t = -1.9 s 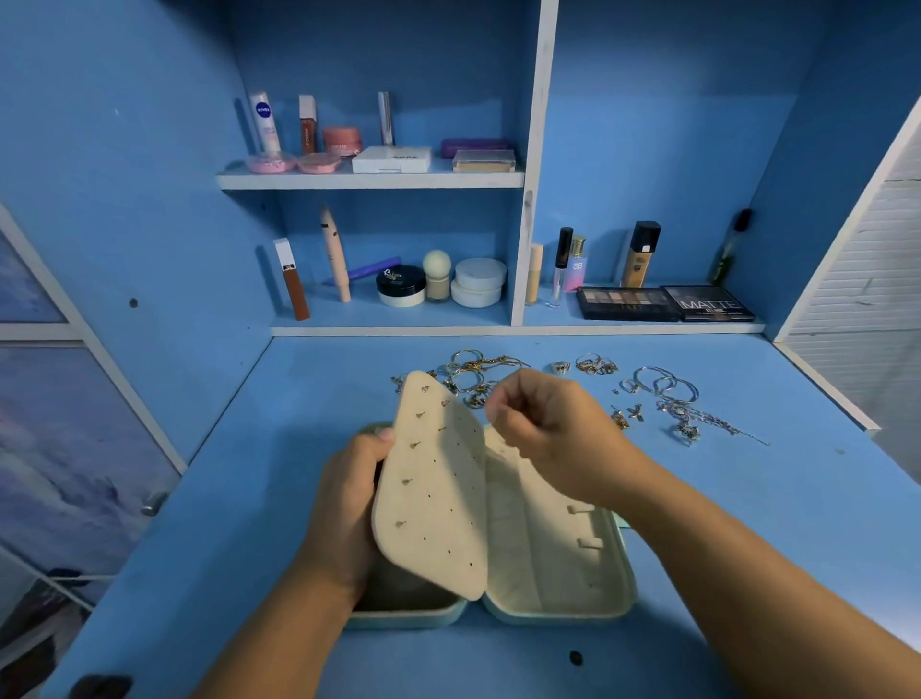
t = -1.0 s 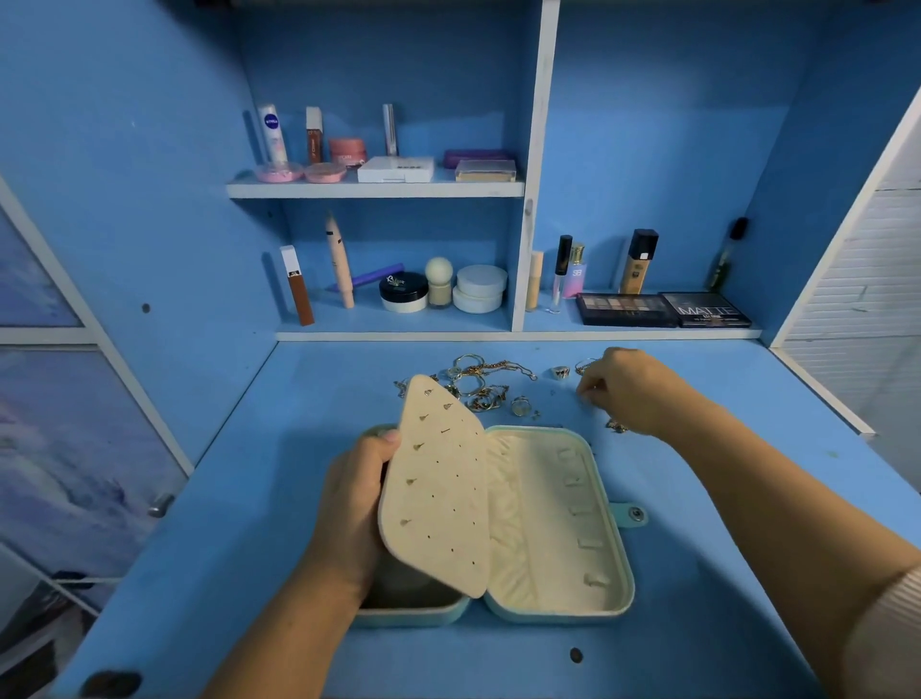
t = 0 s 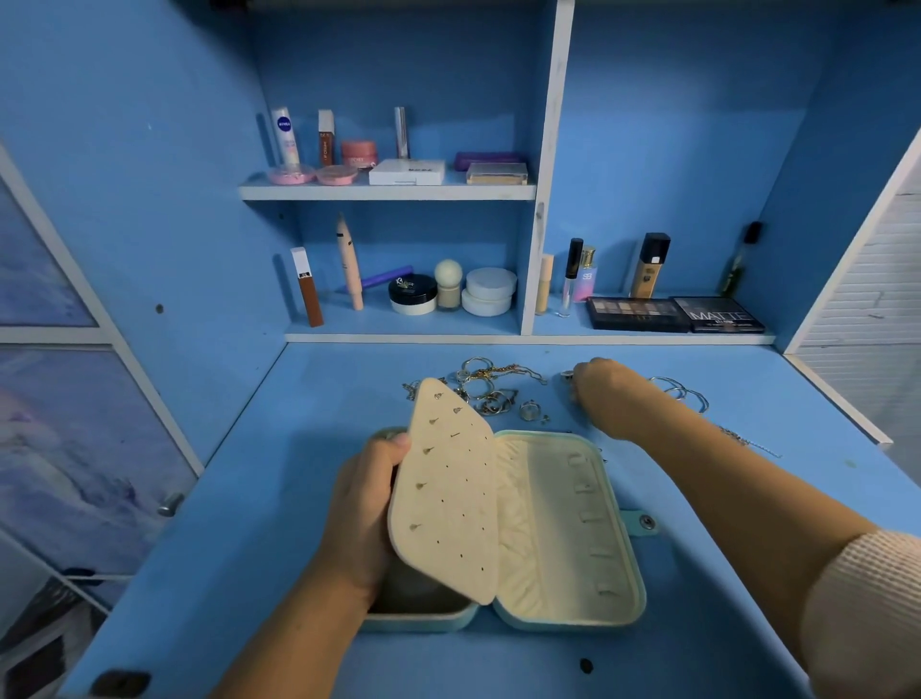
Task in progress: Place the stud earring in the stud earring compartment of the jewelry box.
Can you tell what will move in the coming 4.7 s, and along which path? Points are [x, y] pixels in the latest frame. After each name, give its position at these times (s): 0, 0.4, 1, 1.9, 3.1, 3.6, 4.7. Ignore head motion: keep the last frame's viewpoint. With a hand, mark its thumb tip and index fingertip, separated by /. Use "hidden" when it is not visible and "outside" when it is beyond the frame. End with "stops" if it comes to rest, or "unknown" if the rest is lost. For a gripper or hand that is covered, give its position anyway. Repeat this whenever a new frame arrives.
right hand: [596, 400]/[587, 387] [478, 418]/[476, 431] [458, 422]/[454, 436] [461, 425]/[457, 437] [591, 399]/[572, 392] [586, 407]/[581, 403] [460, 436]/[460, 437]

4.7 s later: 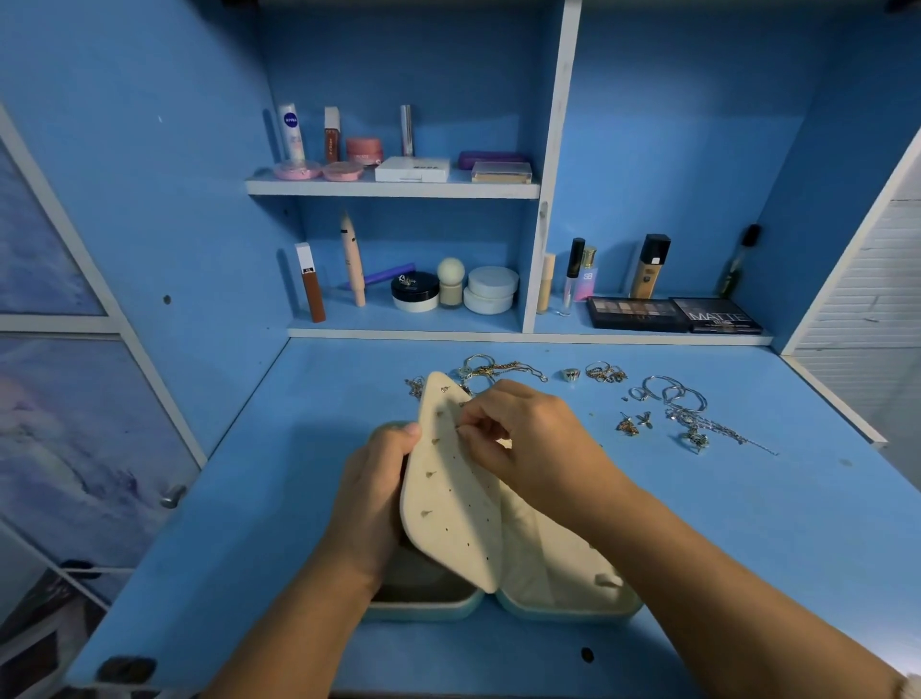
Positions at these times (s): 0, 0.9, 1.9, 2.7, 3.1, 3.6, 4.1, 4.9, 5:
jewelry box's cream perforated earring panel: [452, 481] [559, 488] [573, 522] stops
gold butterfly stud earring: [627, 425] [627, 425] [627, 425] [627, 425] [629, 429] [632, 433] [615, 440] [575, 457] [568, 460]
left hand: [413, 421]/[422, 464] [531, 510]/[539, 467] [557, 491]/[580, 438] [522, 494]/[518, 460] [517, 492]/[515, 459] [517, 492]/[515, 458] [519, 493]/[514, 461] [547, 463]/[555, 447] [548, 462]/[562, 445]
right hand: [465, 429]/[465, 430] [559, 417]/[580, 447] [594, 469]/[583, 467] [664, 427]/[646, 415] [634, 425]/[617, 418] [640, 429]/[640, 433] [633, 432]/[637, 427] [573, 452]/[575, 455] [566, 461]/[568, 461]

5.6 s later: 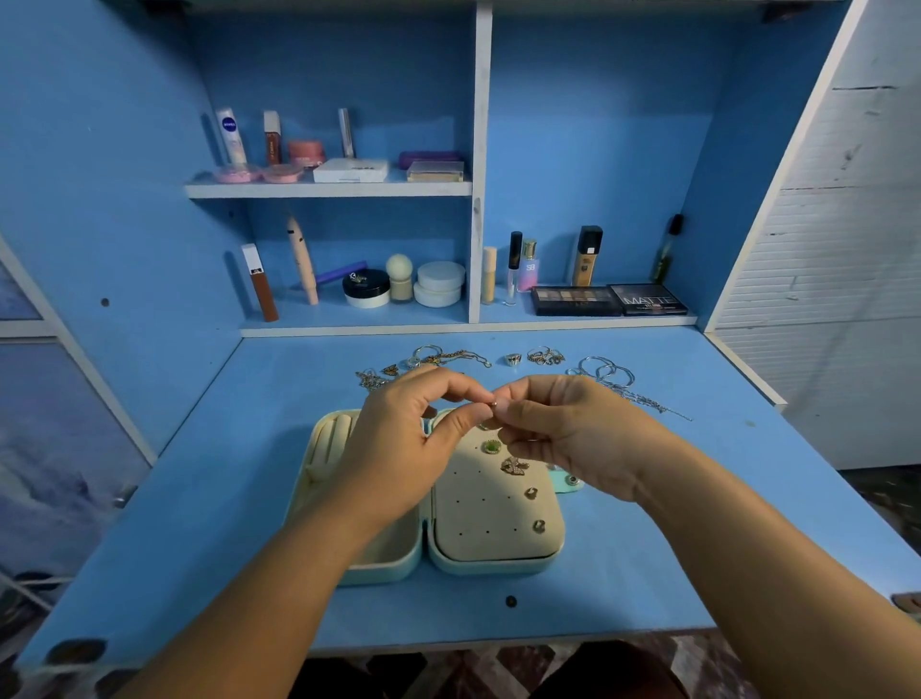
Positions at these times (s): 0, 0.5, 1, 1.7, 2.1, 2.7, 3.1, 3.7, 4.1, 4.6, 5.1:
gold butterfly stud earring: [492, 411] [488, 424] [479, 420] hidden hidden hidden hidden hidden hidden hidden [465, 468]
left hand: [490, 404]/[494, 398] [481, 423]/[492, 411] [470, 428]/[483, 403] [455, 424]/[455, 431] [462, 443]/[463, 449] [477, 442]/[474, 435] [474, 453]/[471, 455] [474, 452]/[485, 454] [485, 450]/[486, 454] [485, 457]/[480, 462] [477, 456]/[485, 457]
right hand: [494, 406]/[485, 412] [495, 413]/[487, 422] [482, 412]/[478, 433] [529, 400]/[519, 390] [515, 411]/[521, 413] [512, 416]/[502, 402] [512, 414]/[511, 397] [523, 398]/[512, 382] [524, 394]/[511, 378] stops

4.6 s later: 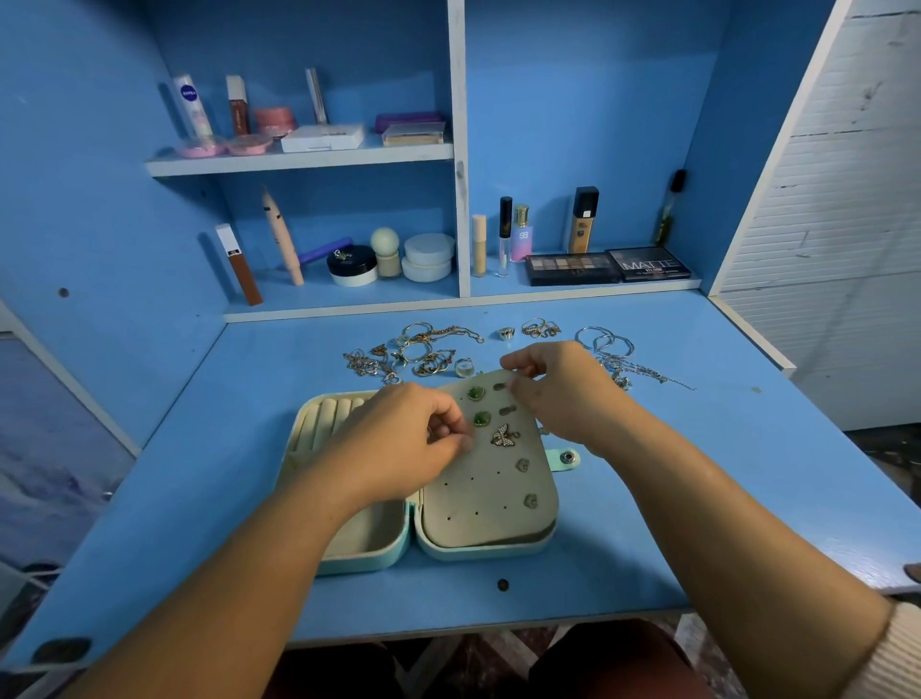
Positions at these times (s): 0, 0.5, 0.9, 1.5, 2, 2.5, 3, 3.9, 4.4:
jewelry box's cream perforated earring panel: [486, 460] [487, 458] [485, 453] [393, 426] [353, 442] [349, 441] [338, 440] [342, 441] [379, 423]
left hand: [474, 437]/[469, 443] [466, 437]/[474, 437] [446, 437]/[467, 434] [395, 435]/[412, 444] [327, 436]/[384, 415] [319, 452]/[376, 421] [316, 445]/[375, 413] [320, 438]/[374, 411] [417, 405]/[441, 439]
right hand: [516, 372]/[500, 355] [521, 368]/[501, 355] [525, 354]/[507, 347] [437, 433]/[414, 372] [402, 435]/[395, 423] [393, 426]/[398, 433] [553, 345]/[538, 345] [550, 332]/[553, 339] [442, 418]/[431, 434]

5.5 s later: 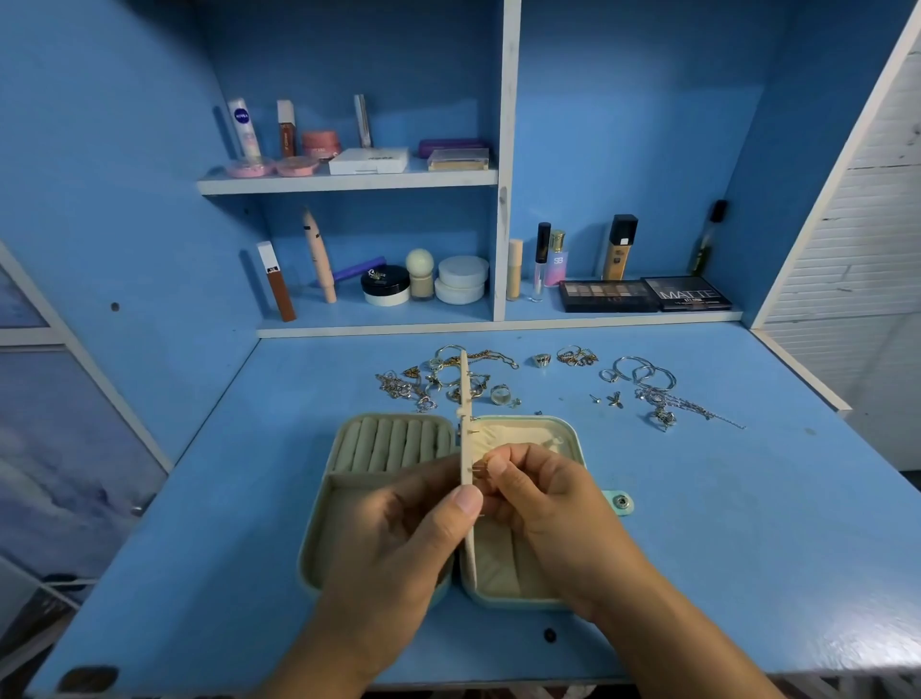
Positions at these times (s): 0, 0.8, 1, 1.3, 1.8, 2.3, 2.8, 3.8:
left hand: [477, 500]/[506, 453] [488, 500]/[510, 462] [480, 493]/[507, 458] [473, 498]/[503, 451] [469, 496]/[504, 463] [479, 496]/[505, 466] [484, 501]/[498, 463] [451, 488]/[490, 488]

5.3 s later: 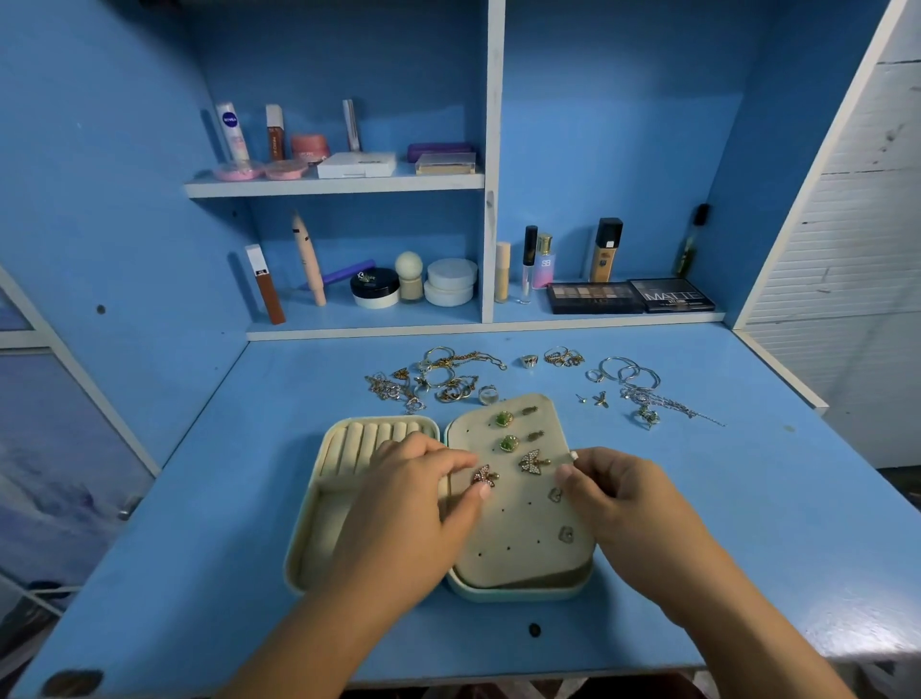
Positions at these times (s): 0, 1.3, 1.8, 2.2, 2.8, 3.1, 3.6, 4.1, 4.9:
jewelry box's cream perforated earring panel: [518, 491] [405, 472] [390, 484] [405, 467] [516, 509] stops
silver cross-shaped stud earring: [600, 399] [600, 399] hidden hidden hidden hidden [506, 490] [500, 499] [498, 506]
left hand: [490, 474]/[486, 445] [389, 464]/[391, 450] [352, 462]/[371, 458] [434, 511]/[412, 440] [516, 533]/[502, 475] [492, 519]/[498, 487] [517, 509]/[511, 465] [521, 522]/[510, 489] [518, 527]/[511, 498]
right hand: [556, 466]/[547, 490] [493, 463]/[468, 447] [604, 381]/[602, 361] [601, 359]/[602, 365] [530, 469]/[529, 469] [510, 483]/[509, 496] [509, 472]/[514, 505] [557, 449]/[540, 447] [553, 414]/[543, 426]

